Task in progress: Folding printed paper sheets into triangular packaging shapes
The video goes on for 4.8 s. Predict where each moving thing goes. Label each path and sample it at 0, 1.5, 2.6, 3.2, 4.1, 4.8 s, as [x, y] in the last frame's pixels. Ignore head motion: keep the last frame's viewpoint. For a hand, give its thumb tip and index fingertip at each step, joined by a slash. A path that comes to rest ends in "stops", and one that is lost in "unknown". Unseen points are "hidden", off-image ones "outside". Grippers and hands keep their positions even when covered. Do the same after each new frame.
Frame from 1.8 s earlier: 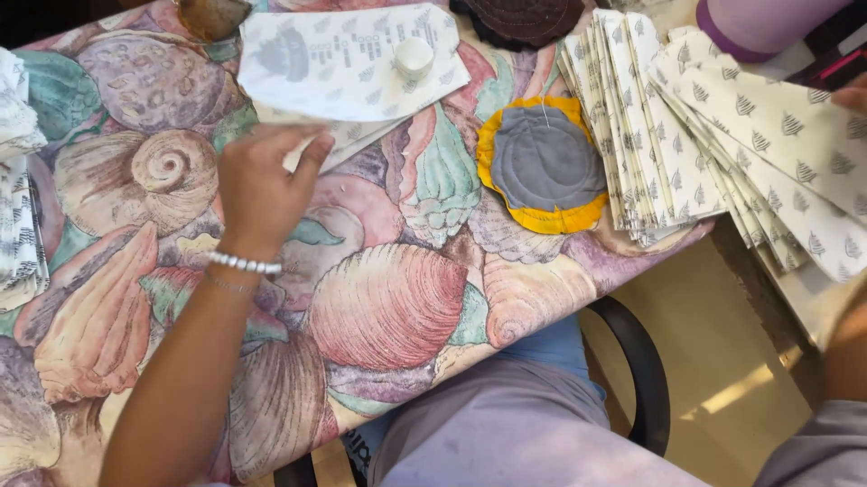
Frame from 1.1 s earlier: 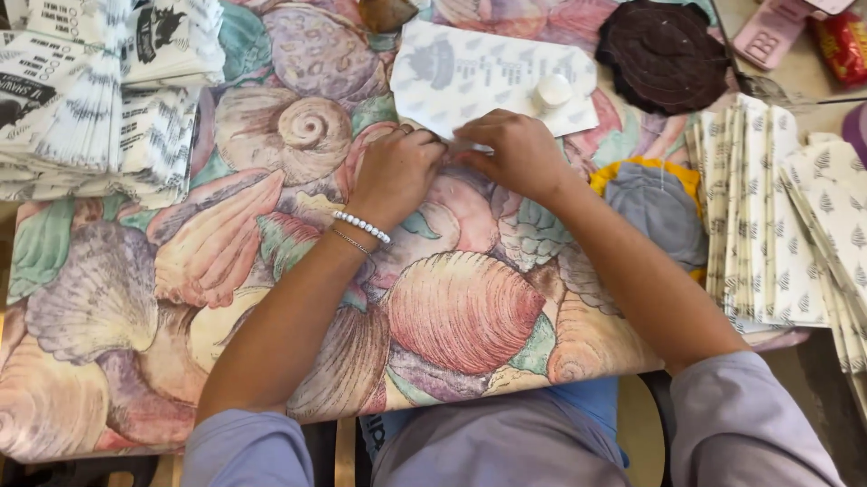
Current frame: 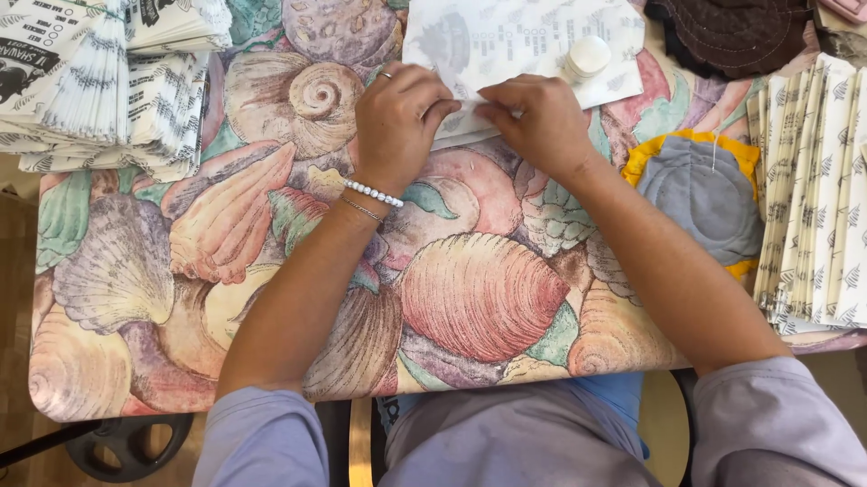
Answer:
printed paper sheet: [518, 57] [481, 99] [454, 112] [456, 122] [438, 129] [434, 111]
left hand: [461, 101]/[442, 94] [411, 86]/[411, 81] [315, 138]/[315, 119] [332, 145]/[326, 120] [327, 146]/[318, 133] [324, 146]/[311, 121]
right hand: [474, 111]/[479, 88] [527, 64]/[536, 49] [537, 119]/[562, 48] [542, 124]/[575, 51] [535, 119]/[568, 46] [523, 123]/[551, 59]

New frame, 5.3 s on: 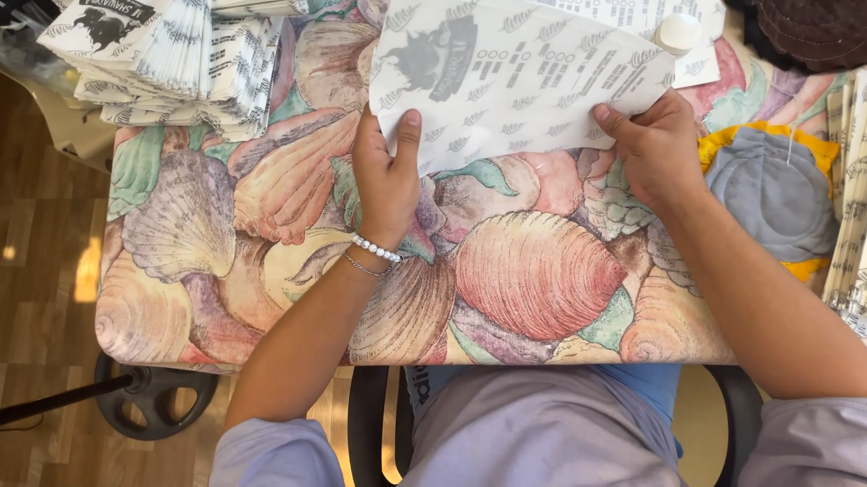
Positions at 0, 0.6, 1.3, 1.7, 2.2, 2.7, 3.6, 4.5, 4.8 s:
printed paper sheet: [512, 84] [506, 92] [444, 95] [399, 101] [378, 110] [391, 132] [469, 180] [445, 183] [516, 295]
small white jar: [677, 34] [677, 34] [669, 41] [675, 24] hidden hidden [585, 49] stops
left hand: [412, 113]/[398, 86] [404, 111]/[392, 86] [346, 86]/[337, 66] [300, 80]/[294, 83] [288, 89]/[288, 81] [282, 138]/[275, 133] [351, 222]/[360, 209] [343, 224]/[359, 214] [406, 309]/[383, 265]
right hand: [591, 111]/[596, 88] [590, 121]/[587, 113] [675, 28]/[688, 1] [645, 16]/outside outside [560, 58]/[595, 57] [555, 176]/[574, 106] [510, 123]/[507, 123] [540, 206]/[538, 203]

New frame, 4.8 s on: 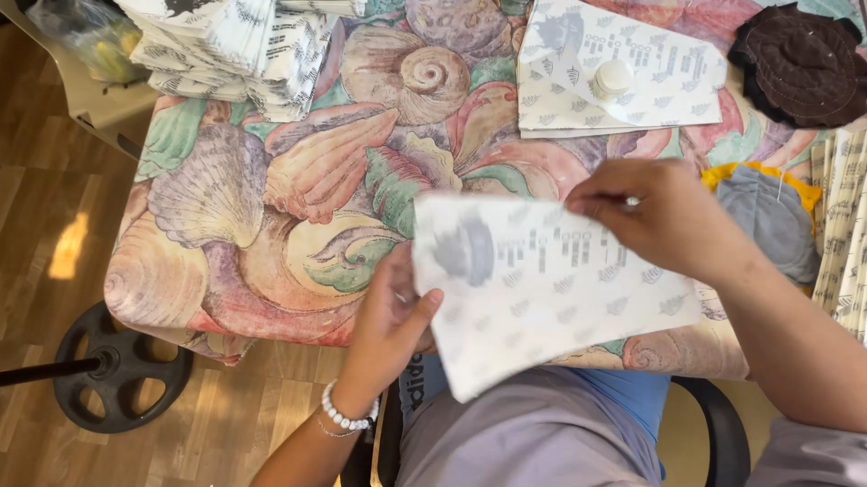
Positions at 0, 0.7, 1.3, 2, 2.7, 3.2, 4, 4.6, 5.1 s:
printed paper sheet: [542, 284] [559, 281] [558, 283] [551, 291] [547, 299] [552, 295] [546, 302] [552, 320] [553, 319]
left hand: [436, 289]/[414, 247] [465, 228]/[461, 224] [465, 235]/[464, 231] [461, 225]/[464, 225] [466, 235]/[461, 240] [466, 235]/[458, 242] [417, 215]/[426, 214] [514, 275]/[514, 235] [511, 285]/[510, 235]
right hand: [571, 203]/[568, 202] [561, 222]/[554, 214] [576, 234]/[565, 226] [583, 236]/[573, 236] [588, 250]/[531, 234] [587, 251]/[523, 232] [577, 254]/[522, 236] [576, 257]/[540, 240] [642, 249]/[582, 235]

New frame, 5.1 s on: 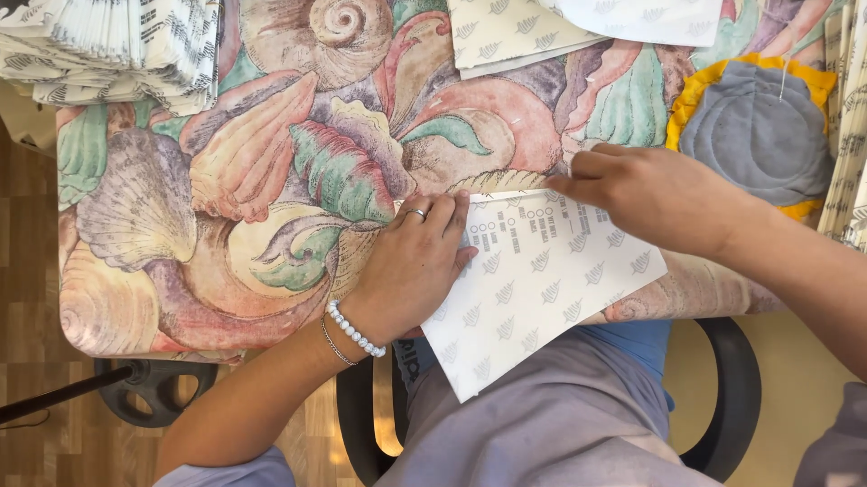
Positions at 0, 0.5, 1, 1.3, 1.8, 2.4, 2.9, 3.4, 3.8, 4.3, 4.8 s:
printed paper sheet: [526, 281] [522, 278] [523, 277] [519, 273] [511, 276] [517, 276] [515, 273] [520, 271] [556, 254] [598, 103] [490, 49]
left hand: [475, 251]/[464, 196] [473, 243]/[485, 189] [486, 255]/[505, 188] [482, 251]/[494, 187] [488, 251]/[497, 188] [475, 240]/[482, 189] [456, 240]/[464, 199] [487, 242]/[479, 208] [510, 221]/[515, 168] [479, 170]/[468, 147] [426, 157]/[420, 150]
right hand: [619, 186]/[549, 181] [607, 203]/[542, 190] [611, 197]/[602, 191] [622, 194]/[616, 195] [592, 182]/[559, 169] [598, 213]/[588, 204] [612, 205]/[606, 202] [568, 208]/[564, 207] [624, 197]/[621, 198] [743, 167]/outside [556, 109]/[557, 54]

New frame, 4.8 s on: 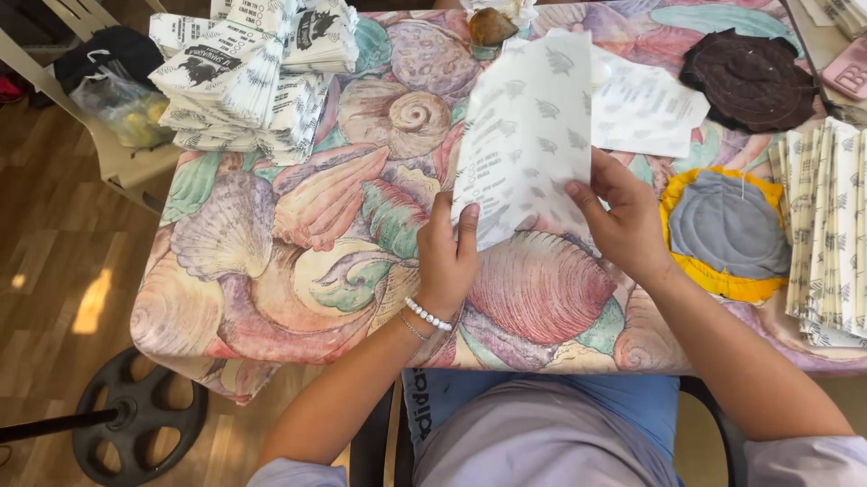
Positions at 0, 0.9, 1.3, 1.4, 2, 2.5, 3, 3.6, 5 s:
printed paper sheet: [526, 142] [566, 254] [559, 252] [558, 249] [563, 242] [573, 257] [569, 262] [561, 262] [567, 265]
left hand: [473, 209]/[467, 206] [480, 215]/[484, 202] [464, 216]/[475, 201] [463, 216]/[474, 202] [453, 234]/[465, 224] [463, 293]/[478, 279] [466, 297]/[472, 292] [469, 299]/[478, 291] [453, 313]/[476, 297]
right hand: [570, 186]/[571, 150] [594, 201]/[565, 178] [581, 190]/[547, 176] [578, 186]/[548, 174] [518, 317]/[515, 303] [514, 323]/[510, 298] [519, 321]/[509, 312] [534, 294]/[526, 292] [565, 305]/[561, 295]

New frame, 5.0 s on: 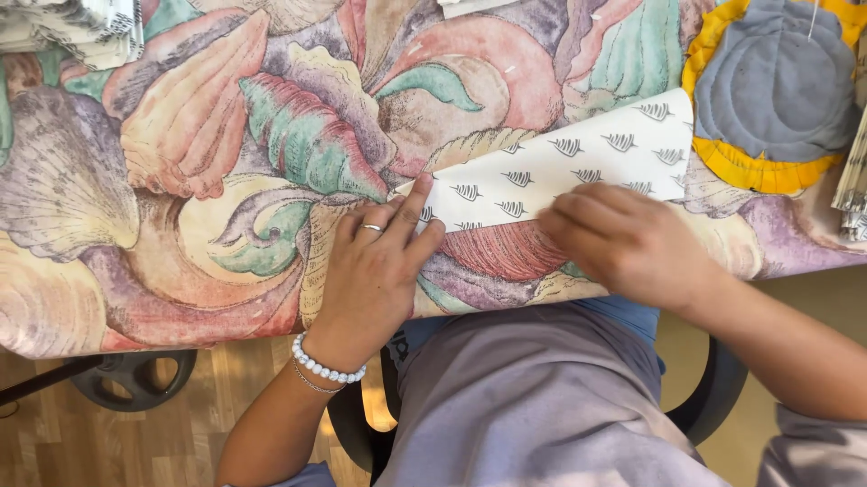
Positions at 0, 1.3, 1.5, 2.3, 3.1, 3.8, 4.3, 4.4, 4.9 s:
printed paper sheet: [555, 173] [537, 166] [542, 165] [554, 164] [538, 170] [549, 171] [559, 174] [539, 198] outside
left hand: [406, 255]/[433, 230] [422, 240]/[437, 229] [408, 244]/[480, 210] [487, 213]/[495, 219] [480, 217]/[521, 174] [483, 222]/[537, 197] [481, 189]/[470, 174] [492, 189]/[483, 182] [465, 58]/[443, 74]
right hand: [552, 229]/[546, 216] [539, 163]/[513, 139] [651, 109]/[623, 108] [645, 201]/[638, 194] [568, 155]/[567, 121] [655, 205]/[630, 191] [615, 206]/[620, 183] [576, 193]/[583, 146] outside

